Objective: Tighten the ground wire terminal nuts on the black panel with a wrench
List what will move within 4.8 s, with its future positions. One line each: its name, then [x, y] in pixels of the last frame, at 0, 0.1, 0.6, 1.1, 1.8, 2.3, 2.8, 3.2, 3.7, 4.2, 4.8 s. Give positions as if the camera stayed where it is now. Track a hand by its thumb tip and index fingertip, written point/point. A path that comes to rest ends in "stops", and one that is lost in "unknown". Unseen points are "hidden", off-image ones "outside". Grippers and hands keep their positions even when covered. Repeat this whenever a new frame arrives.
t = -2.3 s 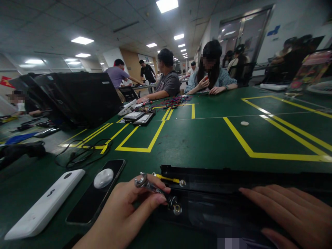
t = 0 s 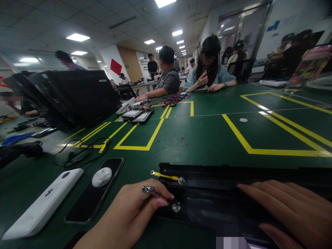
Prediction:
left hand: [158, 193]/[171, 202] [158, 191]/[170, 200] [160, 194]/[167, 193] [160, 198]/[168, 197] [158, 198]/[169, 198] [159, 195]/[170, 196] [158, 193]/[163, 194] [160, 199]/[166, 197] [161, 201]/[167, 200] [158, 198]/[169, 199] [157, 196]/[170, 200]
right hand: [258, 220]/[236, 184] [258, 219]/[236, 185] [251, 217]/[233, 183] [259, 223]/[233, 187] [261, 224]/[239, 188] [260, 222]/[234, 188] [261, 224]/[233, 188] [258, 221]/[232, 186] [259, 220]/[236, 186] [262, 223]/[235, 188] [261, 226]/[232, 191]

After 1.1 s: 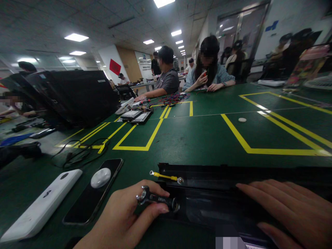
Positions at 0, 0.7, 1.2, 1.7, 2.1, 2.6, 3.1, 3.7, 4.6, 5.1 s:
silver open-end wrench: [157, 199] [158, 199] [158, 198] [153, 195] [157, 199] [158, 200] [158, 201] [156, 200] [142, 179] [154, 200]
left hand: [159, 199]/[167, 198] [156, 198]/[168, 199] [158, 196]/[169, 197] [157, 194]/[162, 194] [159, 200]/[165, 198] [160, 201]/[166, 200] [157, 199]/[168, 199] [156, 196]/[169, 200] [147, 174]/[149, 170] [154, 198]/[162, 197]

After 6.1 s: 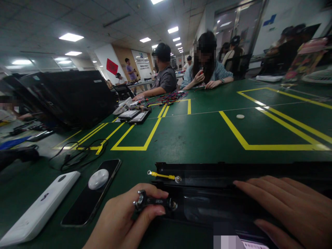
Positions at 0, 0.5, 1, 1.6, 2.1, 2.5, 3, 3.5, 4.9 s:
silver open-end wrench: [155, 202] [135, 187] [154, 187] [157, 192] [157, 192] [157, 191] [148, 184] [156, 198] [156, 197]
left hand: [156, 199]/[164, 199] [140, 182]/[143, 182] [158, 184]/[167, 191] [159, 189]/[166, 198] [158, 189]/[166, 198] [158, 189]/[166, 197] [150, 182]/[155, 187] [155, 197]/[164, 196] [155, 196]/[164, 197]
right hand: [251, 215]/[228, 182] [251, 216]/[227, 185] [257, 219]/[229, 187] [256, 219]/[227, 185] [258, 220]/[231, 186] [259, 219]/[232, 187] [255, 215]/[231, 183] [258, 221]/[229, 185] [245, 215]/[227, 181]

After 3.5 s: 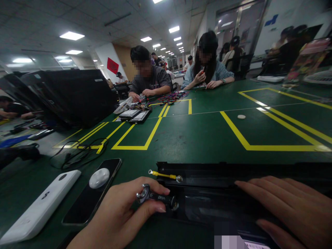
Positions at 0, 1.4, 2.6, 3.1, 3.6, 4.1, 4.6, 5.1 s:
silver open-end wrench: [157, 198] [157, 196] [154, 188] [156, 194] [155, 192] [154, 187] [152, 188] [157, 196]
left hand: [156, 196]/[165, 196] [157, 195]/[165, 197] [156, 188]/[160, 192] [156, 190]/[165, 195] [156, 189]/[164, 195] [155, 184]/[162, 190] [152, 185]/[159, 187] [154, 193]/[162, 194]
right hand: [260, 221]/[230, 186] [246, 216]/[228, 181] [261, 222]/[233, 187] [254, 221]/[234, 185] [258, 219]/[230, 186] stops

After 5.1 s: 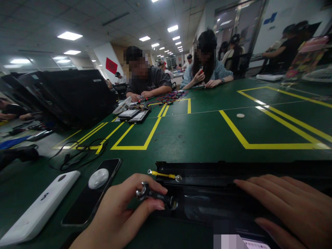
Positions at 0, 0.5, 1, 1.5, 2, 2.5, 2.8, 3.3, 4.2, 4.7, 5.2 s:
silver open-end wrench: [156, 196] [156, 194] [154, 192] [152, 187] [147, 179] [149, 188] [154, 193] [154, 192] [153, 189] [152, 186] [152, 189]
left hand: [153, 193]/[161, 193] [153, 191]/[163, 193] [152, 190]/[159, 190] [154, 183]/[156, 186] [149, 167]/[149, 175] [150, 181]/[162, 192] [155, 187]/[164, 196] [159, 184]/[164, 195] [155, 182]/[159, 192] [152, 176]/[155, 179] [154, 183]/[159, 187]
right hand: [256, 218]/[227, 184] [251, 217]/[230, 182] [257, 217]/[233, 184] [256, 217]/[233, 184] [256, 215]/[234, 182] [257, 217]/[236, 185] [255, 216]/[229, 182] stops

